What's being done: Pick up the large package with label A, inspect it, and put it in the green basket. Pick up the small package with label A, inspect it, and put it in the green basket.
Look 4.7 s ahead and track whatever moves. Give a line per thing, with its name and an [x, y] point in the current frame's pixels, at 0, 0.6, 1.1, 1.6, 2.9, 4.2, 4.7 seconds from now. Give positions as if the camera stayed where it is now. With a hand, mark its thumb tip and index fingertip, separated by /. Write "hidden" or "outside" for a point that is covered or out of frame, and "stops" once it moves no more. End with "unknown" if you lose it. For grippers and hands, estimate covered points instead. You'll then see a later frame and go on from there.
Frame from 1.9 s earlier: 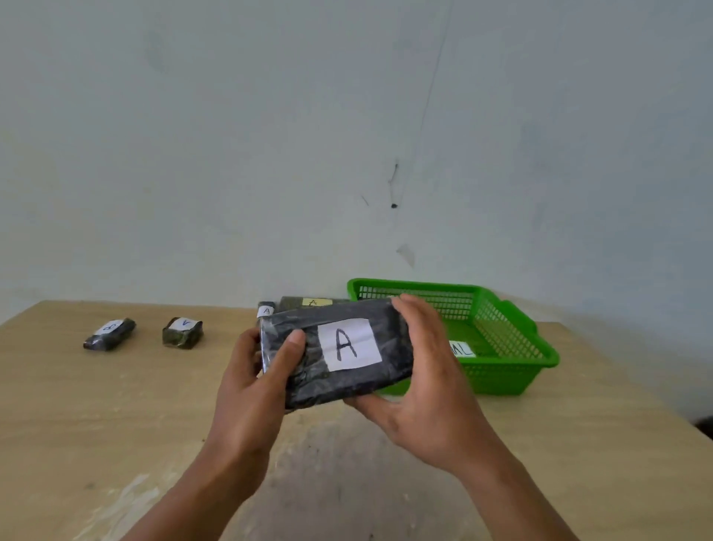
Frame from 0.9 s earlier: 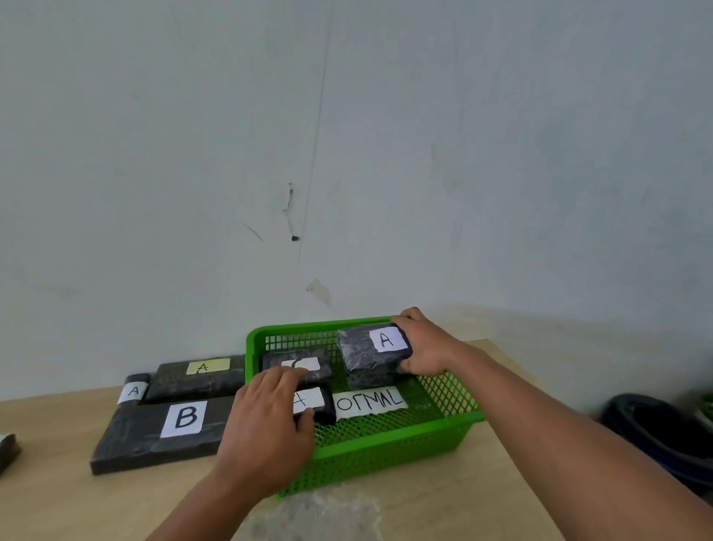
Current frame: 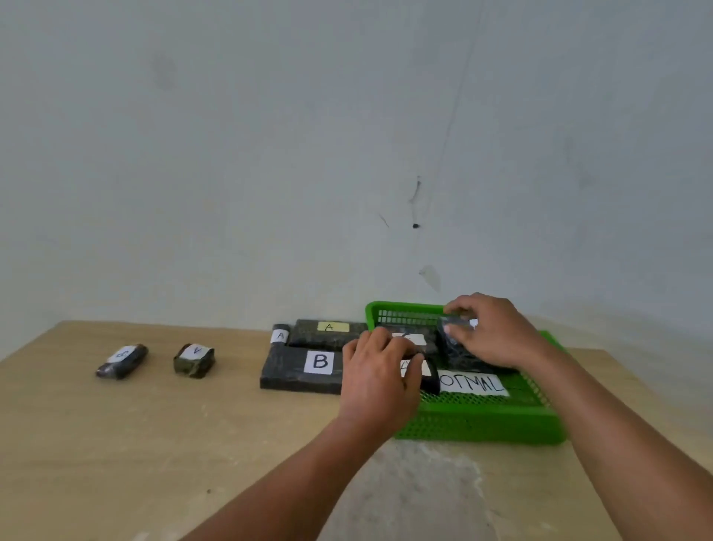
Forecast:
large black package labeled A: [462, 336] [482, 335] stops
small dark olive package labeled A: [194, 359] [194, 359] [198, 359] [240, 394] [321, 469] [317, 475] [321, 480]
left hand: [416, 354]/[409, 357] [190, 424]/[197, 406] [189, 409]/[174, 387] [218, 406]/[215, 379] [315, 493]/[322, 462] [313, 492]/[312, 465] [313, 491]/[317, 469]
right hand: [445, 328]/[444, 313] [207, 380]/[218, 353] [188, 376]/[196, 340] [217, 427]/[238, 368] [330, 503]/[330, 459] [324, 494]/[324, 463] [332, 478]/[330, 471]

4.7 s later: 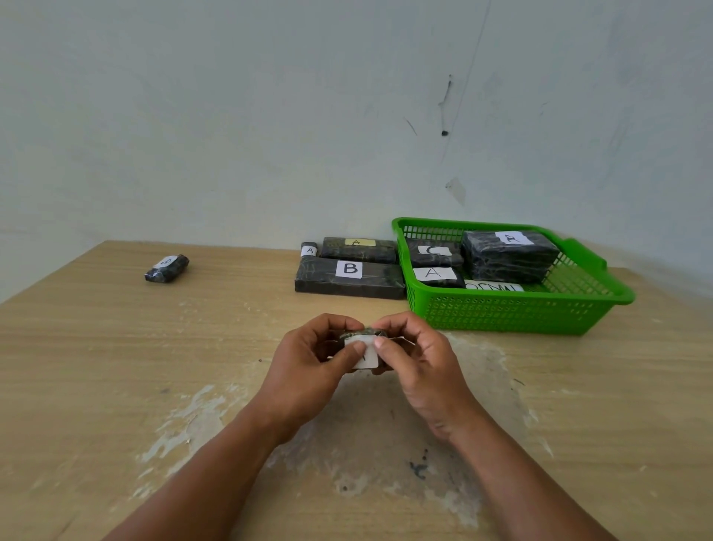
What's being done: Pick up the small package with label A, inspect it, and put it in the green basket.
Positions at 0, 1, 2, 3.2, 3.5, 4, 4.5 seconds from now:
small dark olive package labeled A: [363, 348] [366, 331] [364, 344] [359, 342] [362, 346] [366, 349] [365, 342]
left hand: [358, 348]/[361, 331] [356, 347]/[349, 311] [359, 345]/[356, 330] [360, 344]/[363, 327] [358, 341]/[371, 335] [374, 379]/[376, 340] [371, 347]/[365, 313]
right hand: [375, 340]/[373, 333] [362, 346]/[377, 321] [376, 340]/[376, 332] [372, 338]/[374, 341] [374, 338]/[376, 345] [371, 347]/[381, 346] [380, 334]/[369, 334]

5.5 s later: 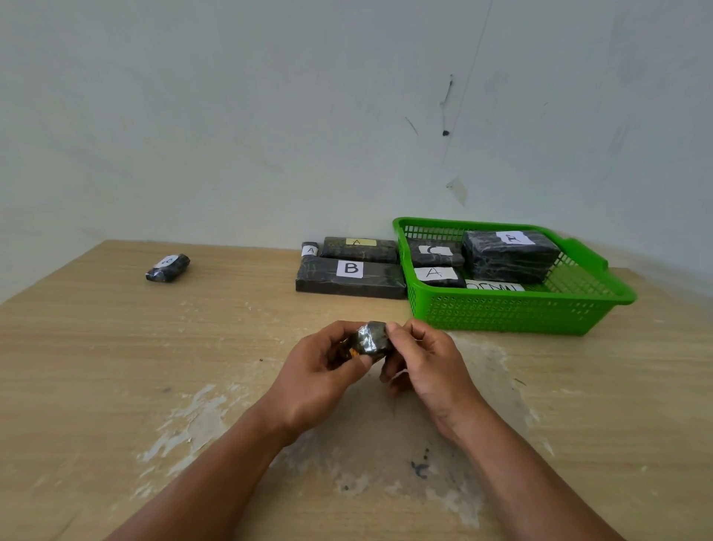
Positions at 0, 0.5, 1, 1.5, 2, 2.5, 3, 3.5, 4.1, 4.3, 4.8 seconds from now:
left hand: [370, 356]/[375, 330] [366, 350]/[372, 329] [358, 346]/[374, 339] [352, 335]/[359, 324] [356, 341]/[358, 325] [362, 354]/[353, 322] [369, 342]/[373, 325] [359, 342]/[365, 336] [354, 344]/[366, 328] [363, 341]/[361, 327] [362, 345]/[364, 327]
right hand: [387, 322]/[391, 352] [381, 333]/[370, 320] [371, 342]/[369, 336] [381, 335]/[371, 318] [377, 345]/[369, 320] [369, 353]/[366, 320] [381, 339]/[378, 323] [373, 342]/[374, 332] [385, 331]/[376, 326] [371, 334]/[371, 325] [378, 345]/[371, 323]

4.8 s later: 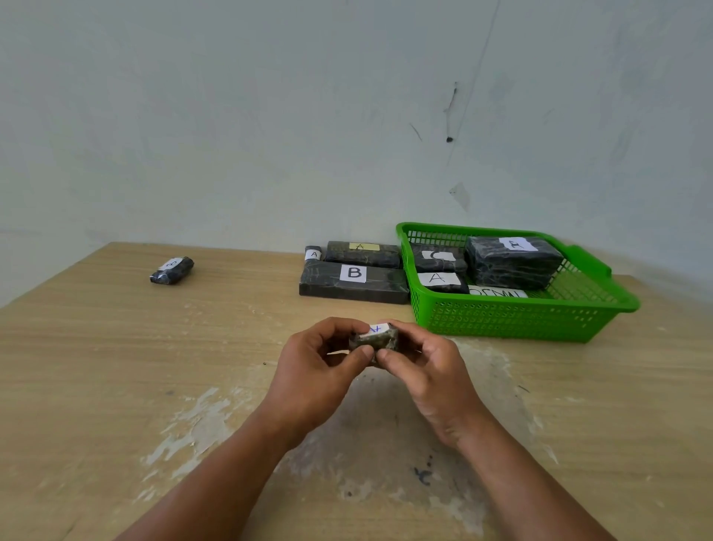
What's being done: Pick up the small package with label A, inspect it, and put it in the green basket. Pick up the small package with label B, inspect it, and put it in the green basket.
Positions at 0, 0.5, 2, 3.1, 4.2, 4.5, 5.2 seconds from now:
small dark olive package labeled A: [374, 339] [383, 339] [394, 326] [481, 285] stops
small black package labeled B: [172, 270] [172, 270] [172, 270] [172, 270] [172, 270] [174, 269] [254, 281]
left hand: [366, 350]/[368, 332] [376, 353]/[370, 345] [374, 313]/[380, 307] [396, 323]/[399, 297] [182, 297]/[175, 283] [149, 277]/[137, 267] [211, 279]/[218, 280]
right hand: [382, 350]/[374, 328] [397, 325]/[389, 324] [396, 339]/[402, 298] [485, 298]/[502, 290] [208, 293]/[217, 281] [160, 283]/[180, 260] [223, 292]/[246, 269]

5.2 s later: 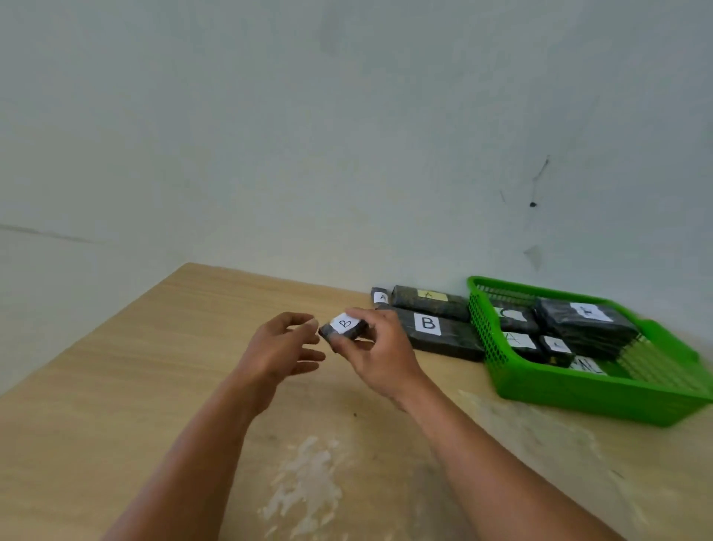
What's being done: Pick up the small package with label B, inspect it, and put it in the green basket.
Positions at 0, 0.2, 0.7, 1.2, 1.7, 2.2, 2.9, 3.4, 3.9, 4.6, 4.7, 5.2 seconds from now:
small black package labeled B: [344, 327] [399, 354] [473, 391] [470, 406] [468, 413] [466, 406] [462, 403] [464, 404] [464, 405] [470, 427] stops
left hand: [313, 324]/[315, 324] [386, 354]/[385, 347] [481, 410]/[473, 381] [476, 423]/[473, 393] [472, 418]/[469, 404] [478, 427]/[468, 398] [478, 409]/[458, 369] [481, 420]/[474, 399] [477, 410]/[479, 405] [485, 406]/[488, 399] [478, 412]/[485, 398] [474, 419]/[482, 402]
right hand: [325, 339]/[340, 315] [409, 352]/[400, 342] [490, 413]/[495, 381] [497, 412]/[497, 400] [493, 412]/[493, 404] [487, 424]/[489, 396] [472, 434]/[493, 401] [489, 414]/[497, 413] [496, 413]/[495, 415] [492, 407]/[483, 403] [494, 408]/[484, 402] [498, 421]/[484, 403]

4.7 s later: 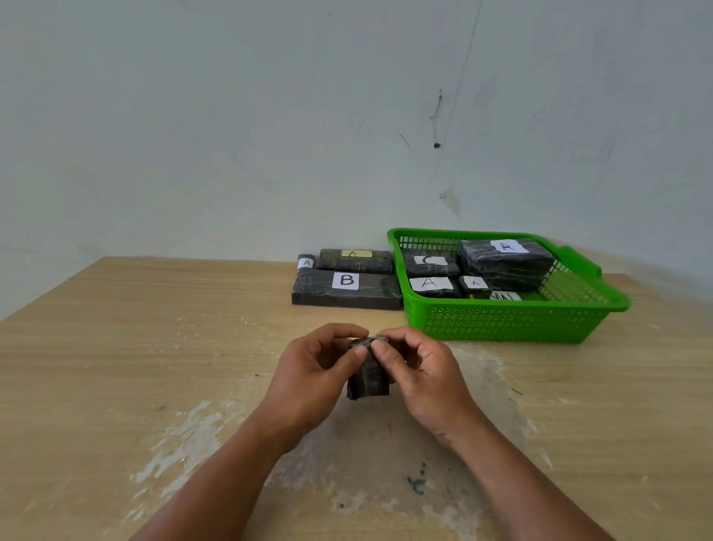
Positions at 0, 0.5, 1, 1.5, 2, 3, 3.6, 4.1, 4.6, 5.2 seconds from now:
small black package labeled B: [368, 368] [369, 367] [365, 353] [362, 355] [367, 358] [369, 359] [366, 355] [365, 347] [363, 347] [369, 369]
left hand: [361, 350]/[367, 335] [359, 357]/[366, 340] [362, 371]/[362, 318] [359, 350]/[369, 345] [355, 344]/[368, 345] [354, 353]/[360, 346] [356, 353]/[366, 337] [364, 343]/[362, 336] [364, 351]/[362, 340] [369, 347]/[365, 351]
right hand: [375, 343]/[371, 340] [379, 355]/[370, 341] [371, 359]/[370, 327] [378, 349]/[369, 346] [377, 354]/[368, 347] [377, 358]/[367, 346] [374, 355]/[376, 333] [365, 354]/[368, 336] [374, 352]/[367, 340] [380, 337]/[372, 333]

